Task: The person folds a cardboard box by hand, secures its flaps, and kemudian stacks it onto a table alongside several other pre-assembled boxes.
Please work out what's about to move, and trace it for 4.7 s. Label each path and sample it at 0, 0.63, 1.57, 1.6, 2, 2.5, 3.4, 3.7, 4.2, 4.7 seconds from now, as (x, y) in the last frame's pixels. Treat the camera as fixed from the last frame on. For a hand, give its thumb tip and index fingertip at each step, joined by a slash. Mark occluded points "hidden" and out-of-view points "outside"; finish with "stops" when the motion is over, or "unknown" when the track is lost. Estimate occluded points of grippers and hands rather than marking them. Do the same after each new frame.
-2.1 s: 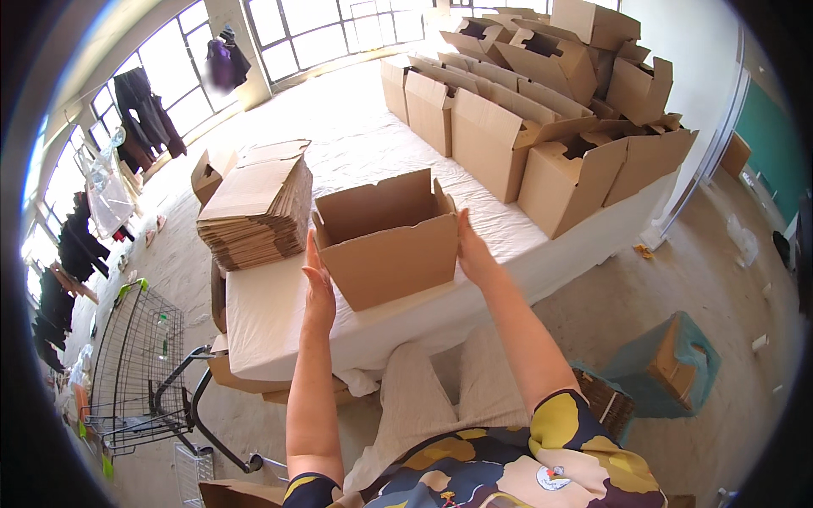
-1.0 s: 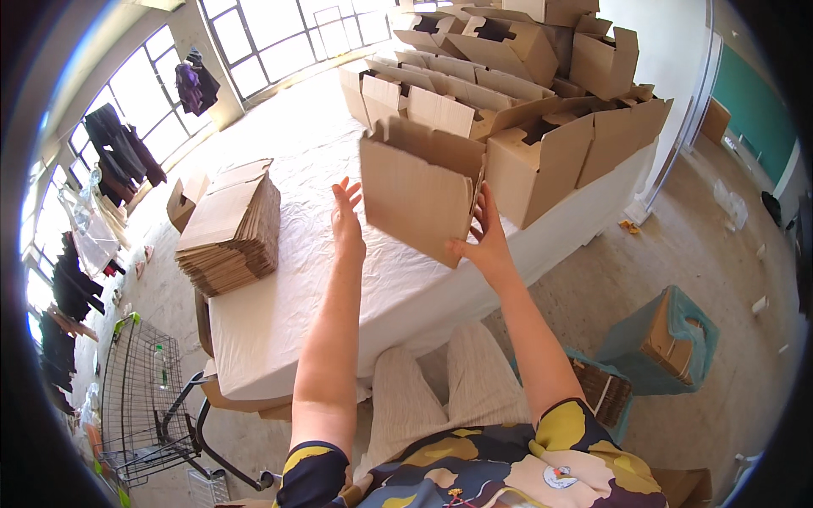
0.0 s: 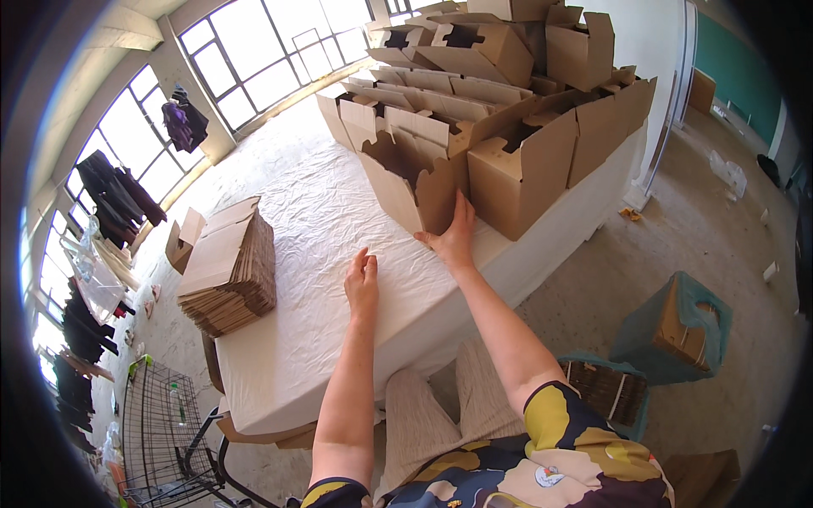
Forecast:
open cardboard box: (414, 182) (410, 181) (408, 180) (406, 180) (412, 184) (393, 176) (382, 260) stops
left hand: (372, 258)/(365, 249) (373, 260)/(366, 250) (375, 251)/(369, 235) (375, 247)/(369, 229) (394, 190)/(404, 176) (388, 187)/(381, 187) (355, 260)/(351, 233) (363, 311)/(363, 295) (411, 334)/(417, 322) (441, 352)/(451, 342)
right hand: (414, 235)/(460, 189) (412, 234)/(455, 190) (413, 233)/(453, 192) (413, 233)/(454, 193) (415, 234)/(453, 193) (405, 240)/(440, 191) (439, 295)/(451, 243) (583, 303)/(587, 279) (636, 391)/(643, 379) (641, 424)/(646, 420)

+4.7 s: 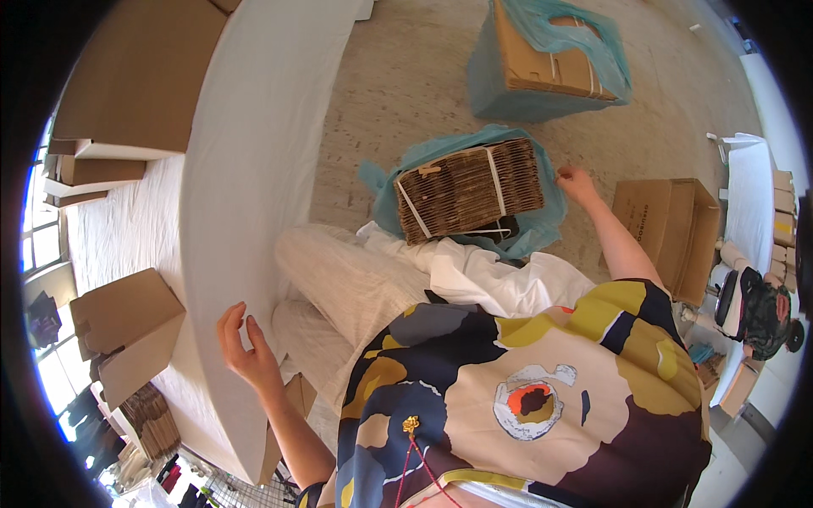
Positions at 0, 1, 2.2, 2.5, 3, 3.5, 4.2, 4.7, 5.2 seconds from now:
cardboard bundle wrapped in blue plastic: (549, 58) (549, 58) (549, 58) (549, 58) (546, 53) (547, 50) (554, 54) (578, 104) (632, 202)
left hand: (246, 320)/(242, 305) (287, 300)/(285, 291) (271, 304)/(271, 296) (273, 304)/(273, 296) (278, 306)/(277, 298) (282, 301)/(281, 293) (288, 289)/(288, 281) (272, 284)/(271, 276) (273, 278)/(272, 270)
right hand: (556, 181)/(560, 171) (575, 132)/(572, 129) (579, 98)/(581, 101) (583, 93)/(582, 98) (576, 82)/(582, 98) (583, 83)/(589, 93) (581, 86)/(588, 97) (628, 127)/(634, 131) (681, 219)/(682, 219)

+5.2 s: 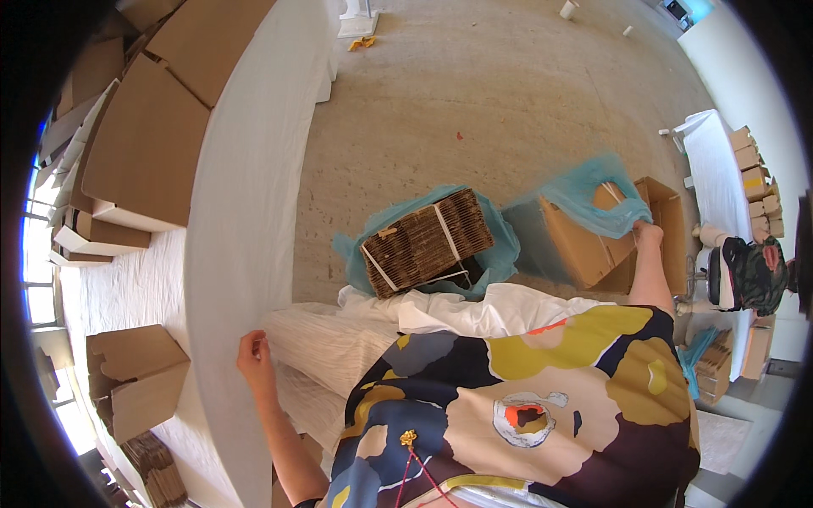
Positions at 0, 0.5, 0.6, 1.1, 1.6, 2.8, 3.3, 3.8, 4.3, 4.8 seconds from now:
cardboard bundle wrapped in blue plastic: (578, 222) (576, 243) (588, 237) stops
strapped flat cardboard bundle in an open blue bag: (427, 241) (427, 241) (427, 241) (427, 241) (425, 246) (468, 252) (465, 251) (467, 228) stops
left hand: (261, 341)/(260, 334) (268, 333)/(267, 324) (276, 326)/(275, 317) (340, 289)/(328, 274) (373, 258)/(351, 261) (360, 272)/(344, 251) (239, 294)/(207, 291) (269, 305)/(255, 283) (141, 442)/(131, 448) (155, 406)/(138, 391)
right hand: (637, 225)/(638, 224) (636, 247)/(638, 248) (656, 224)/(659, 220) (528, 222)/(530, 212) (492, 242)/(497, 230) (542, 259)/(546, 258) (514, 225)/(514, 214) (479, 217)/(472, 204) (259, 306)/(218, 276) (170, 374)/(117, 302)

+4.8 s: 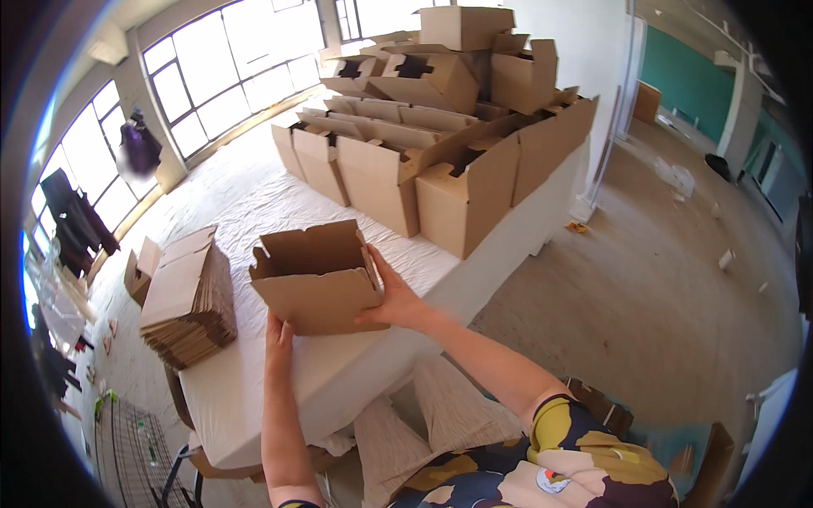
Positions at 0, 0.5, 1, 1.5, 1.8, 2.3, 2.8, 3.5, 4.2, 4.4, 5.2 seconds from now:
open cardboard box: (320, 282) (318, 280) (311, 291) (308, 297) (315, 292) (312, 291) (342, 260) (310, 268) stops
open cardboard box: (465, 28) (465, 28) (465, 28) (465, 28) (465, 28) (465, 28) (465, 28) (465, 28) (465, 28) (465, 28) outside
left hand: (291, 317)/(280, 294) (306, 326)/(286, 301) (314, 361)/(288, 339) (324, 358)/(299, 337) (328, 343)/(298, 319) (321, 328)/(294, 310) (363, 271)/(336, 260) (364, 292)/(338, 287) (396, 93)/(371, 80) (400, 44)/(369, 46) outside
right hand: (357, 319)/(371, 242) (358, 322)/(368, 252) (361, 329)/(364, 263) (355, 327)/(360, 271) (415, 345)/(406, 305) (458, 312)/(446, 295) (532, 239)/(523, 241) (545, 222)/(536, 221) (583, 87)/(578, 88) (556, 51)/(548, 50) outside

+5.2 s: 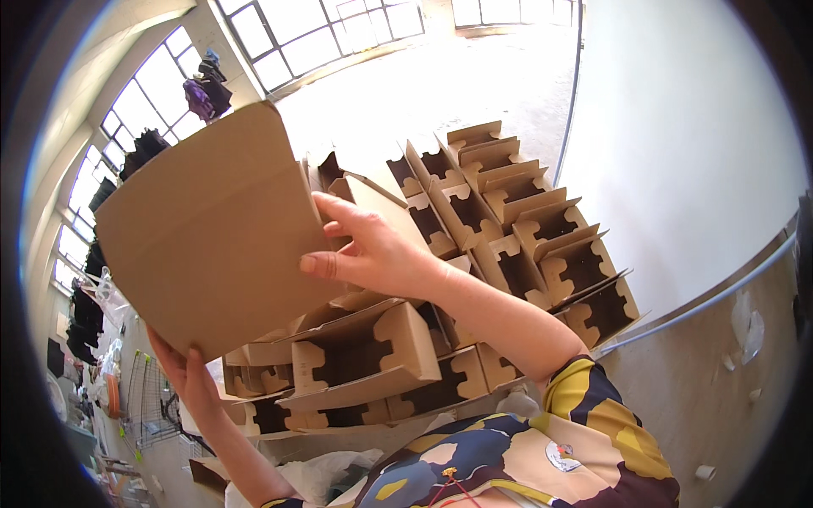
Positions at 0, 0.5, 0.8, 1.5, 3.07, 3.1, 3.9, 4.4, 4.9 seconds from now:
open cardboard box: (213, 235) (449, 185) (515, 206) (522, 206) (483, 117) stops
open cardboard box: (381, 222) (381, 222) (381, 222) (381, 222) (381, 222) (381, 222) (367, 252) (452, 165) (548, 164)
left hand: (188, 348)/(150, 315) (444, 316)/(352, 276) (500, 282)/(485, 248) (495, 268)/(474, 240) (484, 345)/(475, 327) (486, 343)/(477, 326) (461, 384)/(459, 368) (484, 374)/(486, 358) (485, 362)/(486, 350)
right hand: (299, 270)/(301, 196) (535, 204)/(517, 143) (574, 220)/(560, 177) (576, 197)/(566, 185) (538, 131)/(520, 117) (540, 130)/(522, 116) (361, 239)/(373, 224) (530, 172)/(519, 170) (577, 208)/(570, 199)

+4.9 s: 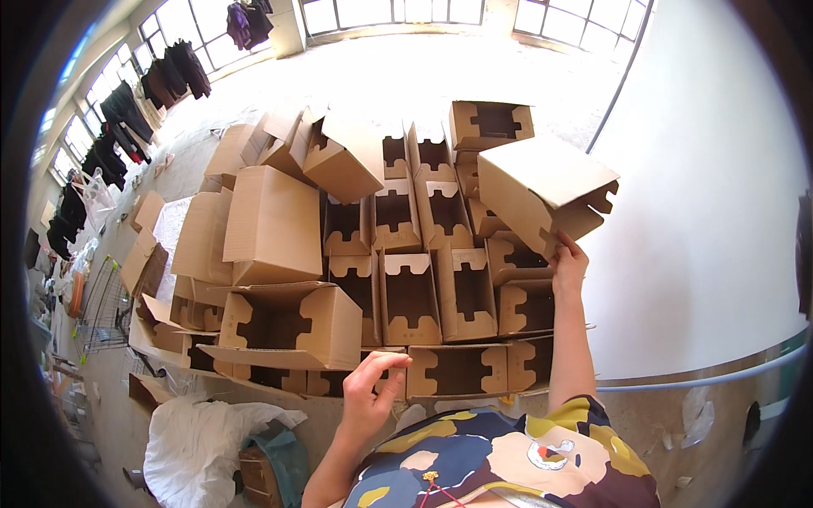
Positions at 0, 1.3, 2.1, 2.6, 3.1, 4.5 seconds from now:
open cardboard box: (546, 190) (519, 187) (516, 181) stops
open cardboard box: (343, 159) (343, 159) (343, 159) (344, 155) (421, 118) (434, 144)
open cardboard box: (287, 326) (287, 326) (287, 326) (287, 326) (287, 326) (417, 297)
left hand: (401, 372)/(405, 361) (377, 369)/(378, 357) (365, 407)/(366, 387) (327, 413)/(324, 396) (348, 400)/(349, 384) (329, 368)/(327, 360)
right hand: (560, 245)/(556, 233) (503, 240)/(508, 225) (364, 170)/(375, 150) (353, 137)/(357, 141) (454, 113)/(461, 116) (489, 232)/(500, 238)

